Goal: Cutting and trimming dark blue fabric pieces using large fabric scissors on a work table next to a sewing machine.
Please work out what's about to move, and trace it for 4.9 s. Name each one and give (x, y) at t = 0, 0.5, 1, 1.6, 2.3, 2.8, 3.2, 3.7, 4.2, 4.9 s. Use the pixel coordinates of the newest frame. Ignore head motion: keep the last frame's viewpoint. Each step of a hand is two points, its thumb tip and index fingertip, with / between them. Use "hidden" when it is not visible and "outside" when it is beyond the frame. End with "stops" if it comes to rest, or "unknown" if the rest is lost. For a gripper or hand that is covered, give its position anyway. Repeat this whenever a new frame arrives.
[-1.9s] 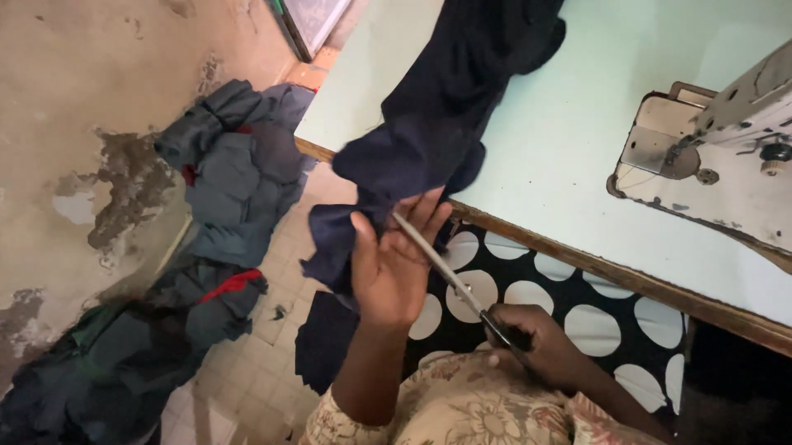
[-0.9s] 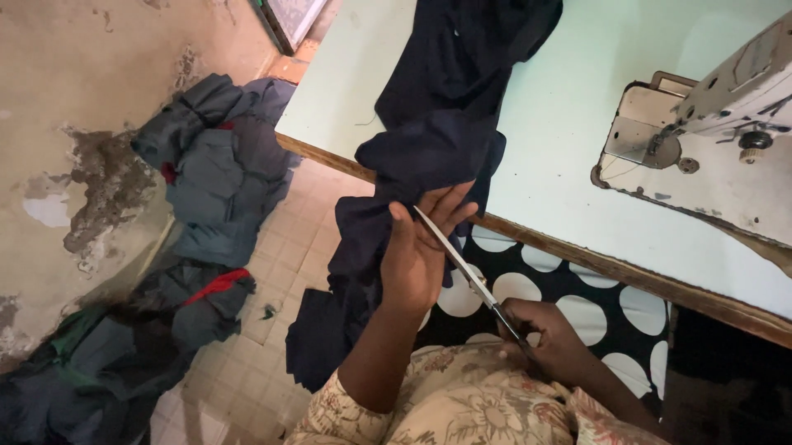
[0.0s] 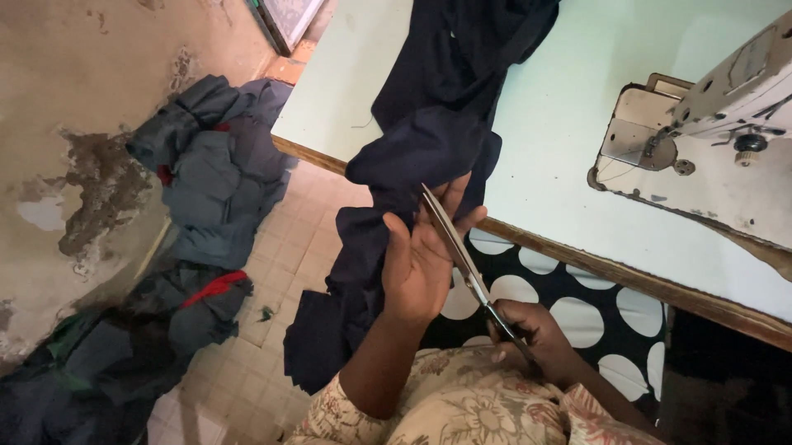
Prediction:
large black-handled fabric scissors: (474, 281) (474, 290) (460, 285) (505, 297) (465, 293) (467, 289) (469, 284) (465, 287) (449, 294) (425, 321)
chain of dark blue fabric pieces: (418, 151) (411, 159) (422, 121) (357, 164) (437, 156) (431, 147) (434, 150) (422, 150) (433, 130) (376, 156)
left hand: (387, 219)/(434, 173) (379, 229)/(440, 229) (421, 136)/(457, 141) (277, 274)/(300, 235) (370, 214)/(438, 191) (365, 216)/(425, 170) (374, 219)/(436, 182) (361, 227)/(407, 172) (430, 171)/(456, 171) (206, 227)/(249, 214)
right hand: (485, 353)/(500, 345) (499, 363)/(489, 341) (467, 339)/(487, 334) (548, 374)/(526, 359) (492, 362)/(504, 355) (487, 356)/(503, 351) (482, 353)/(501, 347) (501, 363)/(498, 352) (467, 355)/(491, 342) (466, 387)/(482, 353)

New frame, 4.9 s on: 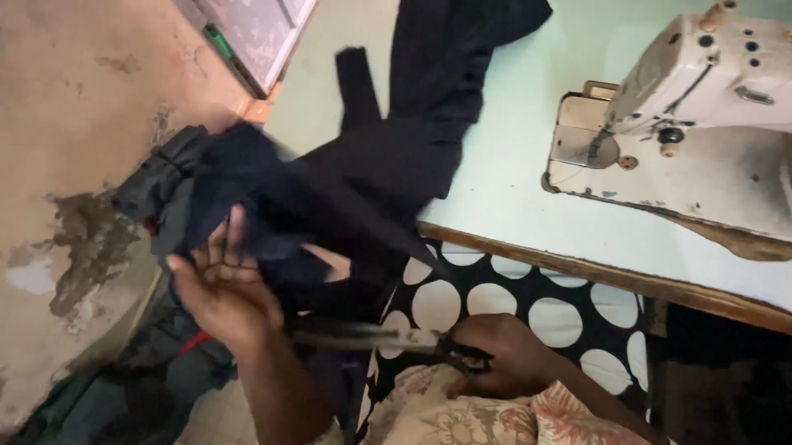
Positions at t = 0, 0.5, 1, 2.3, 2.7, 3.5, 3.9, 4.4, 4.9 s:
large black-handled fabric scissors: (402, 337) (413, 321) (415, 311) (427, 301) (414, 307) (457, 298) (409, 320) (422, 307) (424, 295)
chain of dark blue fabric pieces: (340, 185) (357, 194) (361, 197) (373, 199) (381, 175) (323, 167) (340, 187) (362, 195) (363, 190)
left hand: (181, 271)/(224, 253) (275, 261)/(329, 253) (292, 268)/(364, 231) (336, 266)/(357, 242) (351, 218)/(385, 197) (181, 256)/(225, 255) (276, 255)/(334, 231) (319, 248)/(379, 215) (317, 253)/(366, 208)
right hand: (447, 398)/(461, 362) (442, 386)/(459, 367) (445, 377)/(464, 363) (446, 371)/(464, 359) (442, 371)/(461, 357) (469, 363)/(477, 344) (442, 381)/(455, 365) (445, 369)/(464, 361) (447, 365)/(463, 358)

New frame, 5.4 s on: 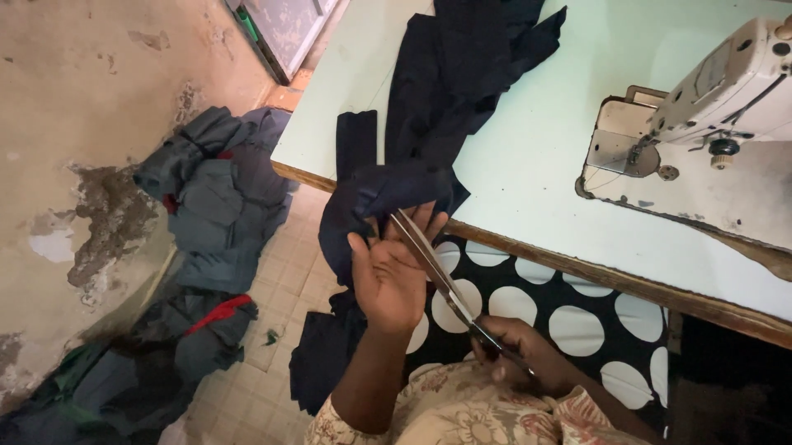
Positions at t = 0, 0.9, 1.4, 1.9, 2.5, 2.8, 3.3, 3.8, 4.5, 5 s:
large black-handled fabric scissors: (452, 297) (441, 303) (452, 310) (456, 302) (452, 306) (455, 301) (462, 290) (451, 295) (435, 312) (427, 331)
chain of dark blue fabric pieces: (402, 179) (380, 147) (365, 172) (413, 187) (407, 188) (406, 184) (409, 174) (410, 185) (404, 151) (368, 162)
left hand: (353, 243)/(403, 219) (328, 190)/(351, 173) (321, 224)/(355, 221) (354, 235)/(432, 228) (346, 242)/(430, 224) (356, 241)/(438, 219) (366, 243)/(437, 200) (386, 249)/(421, 224) (359, 183)/(385, 161) (218, 245)/(236, 192)
right hand: (481, 370)/(484, 361) (465, 362)/(493, 353) (475, 377)/(494, 356) (476, 374)/(497, 364) (470, 374)/(490, 364) (471, 359)/(488, 358) (476, 358)/(494, 354) (474, 367)/(484, 358) (460, 371)/(486, 353) (462, 390)/(487, 364)

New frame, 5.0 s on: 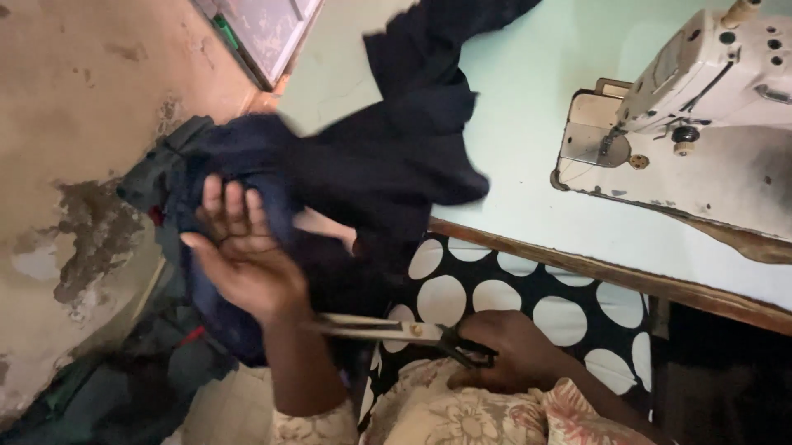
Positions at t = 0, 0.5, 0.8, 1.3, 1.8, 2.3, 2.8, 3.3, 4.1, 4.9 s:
large black-handled fabric scissors: (413, 331) (420, 316) (428, 306) (433, 302) (435, 294) (430, 303) (406, 323) (420, 316) (422, 309) (425, 304)
chain of dark blue fabric pieces: (346, 167) (351, 198) (371, 190) (370, 188) (372, 189) (368, 193) (383, 194) (341, 185) (344, 193) (345, 196)
left hand: (198, 256)/(214, 203) (256, 264)/(296, 229) (318, 249)/(369, 214) (318, 255)/(369, 215) (329, 256)/(363, 212) (318, 265)/(364, 213) (357, 230)/(372, 225) (261, 225)/(278, 201) (332, 262)/(361, 227) (346, 264)/(370, 213)
right hand: (450, 388)/(474, 361) (450, 381)/(469, 363) (459, 373)/(473, 363) (455, 365)/(468, 358) (455, 364)/(471, 354) (454, 369)/(466, 359) (435, 374)/(461, 364) (448, 370)/(467, 363) stops

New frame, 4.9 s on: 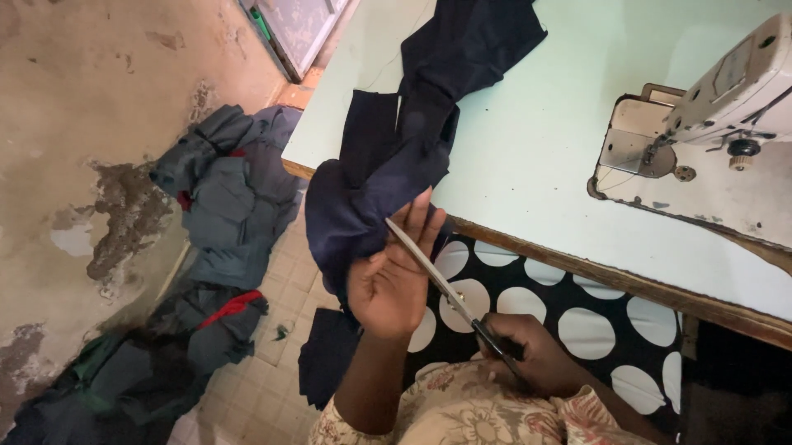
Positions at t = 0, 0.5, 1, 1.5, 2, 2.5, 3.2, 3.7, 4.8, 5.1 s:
large black-handled fabric scissors: (454, 300) (453, 295) (445, 298) (431, 312) (449, 300) (455, 298) (453, 289) (453, 291) (433, 307) (435, 304)
chain of dark blue fabric pieces: (384, 185) (385, 185) (389, 173) (381, 162) (364, 157) (417, 174) (406, 172) (406, 171) (396, 158) (381, 157)
left hand: (380, 254)/(407, 204) (385, 256)/(411, 203) (412, 246)/(411, 226) (355, 198)/(381, 183) (300, 220)/(335, 212) (346, 222)/(407, 197) (339, 230)/(402, 199) (338, 233)/(393, 188) (387, 203)/(410, 202) (379, 188)/(397, 180)
right hand: (475, 367)/(491, 361) (470, 359)/(487, 357) (464, 364)/(484, 356) (459, 374)/(490, 353) (467, 368)/(489, 352) (471, 359)/(489, 351) (471, 353)/(488, 351) (461, 349)/(485, 349) (454, 368)/(480, 356) (456, 367)/(482, 353)

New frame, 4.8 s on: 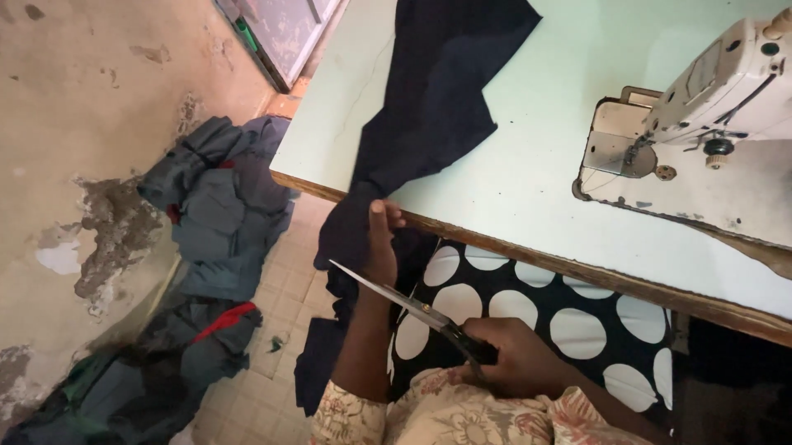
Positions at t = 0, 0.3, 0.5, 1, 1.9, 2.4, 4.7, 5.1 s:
large black-handled fabric scissors: (424, 314) (426, 311) (431, 309) (438, 302) (450, 300) (451, 298) (450, 306) (454, 300)
chain of dark blue fabric pieces: (384, 167) (368, 166) (385, 156) (413, 137) (412, 164) (409, 164) (399, 178) (349, 177)
left hand: (376, 212)/(399, 210) (367, 197)/(386, 189) (402, 183)/(410, 178) (366, 162)/(366, 166) (383, 239)/(396, 222) (389, 241)/(413, 206) (426, 202)/(414, 179) (300, 185)/(298, 192)
right hand: (447, 375)/(473, 361) (449, 374)/(474, 359) (453, 373)/(472, 356) (460, 369)/(477, 353) (479, 371)/(489, 361) (468, 360)/(485, 359) (469, 372)/(489, 364) (473, 364)/(500, 359)

